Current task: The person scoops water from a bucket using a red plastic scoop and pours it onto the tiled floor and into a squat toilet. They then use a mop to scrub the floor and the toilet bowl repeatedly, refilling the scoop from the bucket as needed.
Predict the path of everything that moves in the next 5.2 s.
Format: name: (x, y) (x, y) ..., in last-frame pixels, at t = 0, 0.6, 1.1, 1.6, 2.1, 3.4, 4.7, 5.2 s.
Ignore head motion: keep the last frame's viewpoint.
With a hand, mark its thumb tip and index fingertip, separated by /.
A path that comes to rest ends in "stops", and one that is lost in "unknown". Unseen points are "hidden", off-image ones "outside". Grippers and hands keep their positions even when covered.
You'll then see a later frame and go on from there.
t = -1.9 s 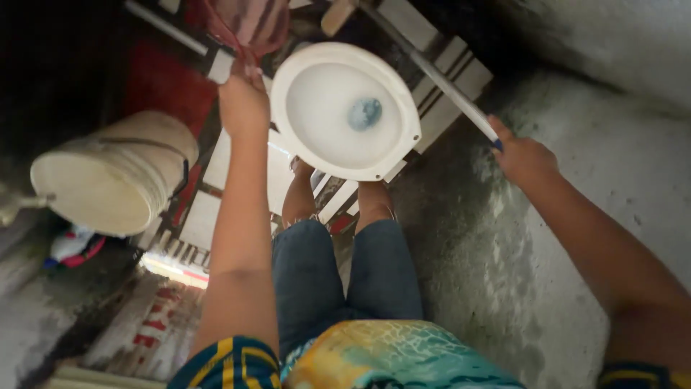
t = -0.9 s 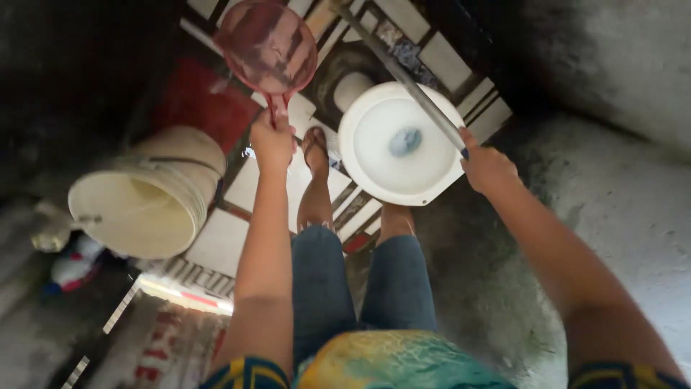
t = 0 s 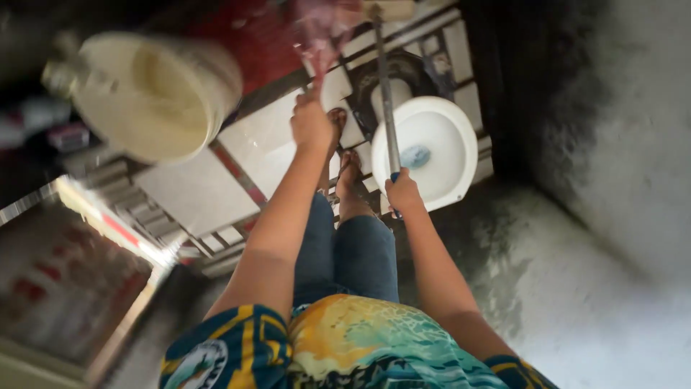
red plastic scoop: (322, 30) (194, 148) (159, 119) (183, 97) (158, 97) (247, 104) (325, 47) outside
long-handled scrub mop: (387, 103) (310, 152) (234, 136) (248, 122) (257, 131) (333, 167) (378, 103) (378, 86)
left hand: (328, 113)/(315, 71) (233, 175)/(220, 167) (172, 128)/(177, 128) (182, 98)/(190, 100) (168, 132)/(173, 142) (246, 139)/(245, 144) (308, 95)/(304, 96) (320, 38)/(313, 36)
right hand: (389, 180)/(401, 171) (341, 207)/(350, 194) (253, 199)/(271, 173) (258, 214)/(274, 189) (268, 212)/(278, 187) (341, 241)/(348, 219) (359, 184)/(375, 166) (354, 158)/(371, 141)

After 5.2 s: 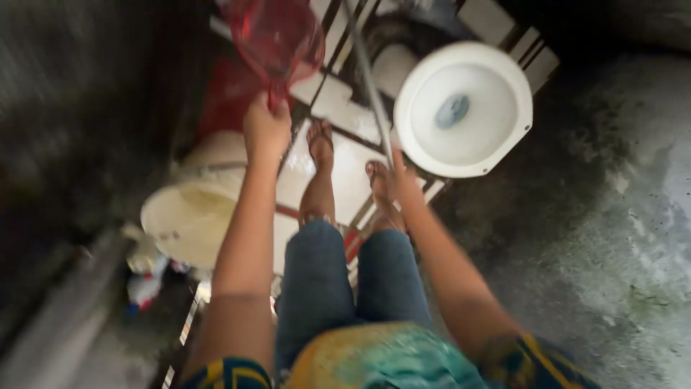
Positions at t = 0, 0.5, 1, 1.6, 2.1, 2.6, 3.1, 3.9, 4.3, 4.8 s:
red plastic scoop: (279, 43) (297, 5) outside (297, 57) (296, 144) (264, 204) (226, 225) (213, 207) (236, 201) (237, 257)
long-handled scrub mop: (369, 81) (376, 86) (384, 107) (376, 88) (363, 127) (350, 155) (311, 166) (290, 207) (307, 217) (350, 263)
left hand: (285, 95)/(278, 96) (299, 61)/(290, 53) (343, 31)/(337, 20) (305, 103)/(297, 98) (315, 178)/(313, 177) (293, 233)/(290, 228) (262, 251)/(262, 248) (222, 204)/(227, 212) (230, 203)/(235, 205) (239, 286)/(243, 283)
right hand: (386, 164)/(394, 138) (384, 188)/(401, 161) (389, 197)/(405, 168) (384, 159)/(396, 134) (399, 189)/(401, 162) (398, 215)/(397, 189) (355, 214)/(351, 191) (309, 253)/(314, 233) (319, 257)/(327, 240) (363, 330)/(371, 327)

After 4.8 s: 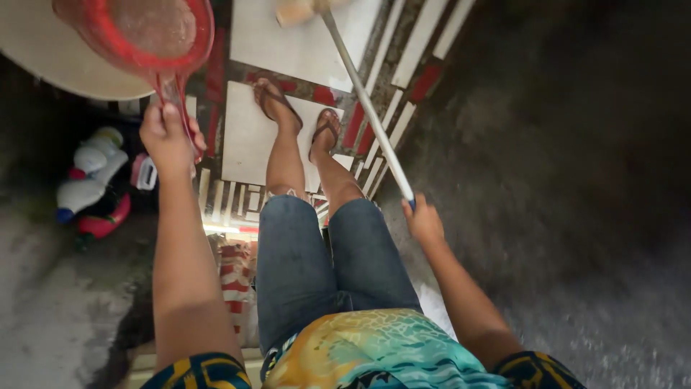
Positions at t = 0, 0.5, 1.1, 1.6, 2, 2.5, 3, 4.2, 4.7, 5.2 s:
red plastic scoop: (146, 30) (380, 72) (426, 78) (417, 79) (421, 60) (420, 46) (377, 18) outside outside (105, 14)
long-handled scrub mop: (365, 106) (409, 123) (404, 146) (409, 148) (395, 156) (396, 147) (386, 141) (368, 114) (320, 118) (335, 148)
left hand: (171, 102)/(181, 104) (350, 109)/(346, 111) (426, 82)/(410, 88) (406, 90)/(395, 97) (405, 85)/(396, 92) (405, 73)/(395, 78) (364, 61)/(356, 72) (261, 18)/(245, 16) (153, 59)/(150, 61) (136, 58)/(150, 72)
right hand: (404, 202)/(415, 198) (396, 206)/(401, 207) (384, 213)/(385, 217) (390, 210)/(389, 216) (375, 238)/(378, 244) (386, 230)/(390, 234) (390, 221)/(392, 228) (392, 198)/(400, 200) (350, 203)/(367, 204) (352, 231)/(366, 236)

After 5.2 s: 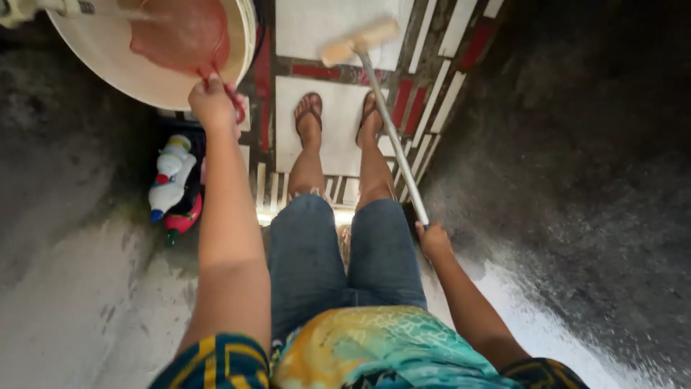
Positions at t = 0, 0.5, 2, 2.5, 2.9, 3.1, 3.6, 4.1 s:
red plastic scoop: (184, 36) (197, 8) stops
long-handled scrub mop: (391, 130) (403, 124) (499, 64) (532, 20) (523, 4) outside (517, 15) outside
left hand: (211, 71)/(224, 82) (286, 91)/(250, 67) (493, 147)/(473, 123) (520, 89)/(504, 60) (516, 96)/(498, 61) (529, 77)/(506, 44) (507, 108)/(486, 73) (546, 27)/outside
right hand: (416, 210)/(430, 215) (407, 207)/(416, 215) (475, 157)/(473, 159) (507, 121)/(510, 111) (519, 117)/(510, 116) (521, 107)/(510, 108) (513, 124)/(508, 120) (548, 37)/(555, 20)

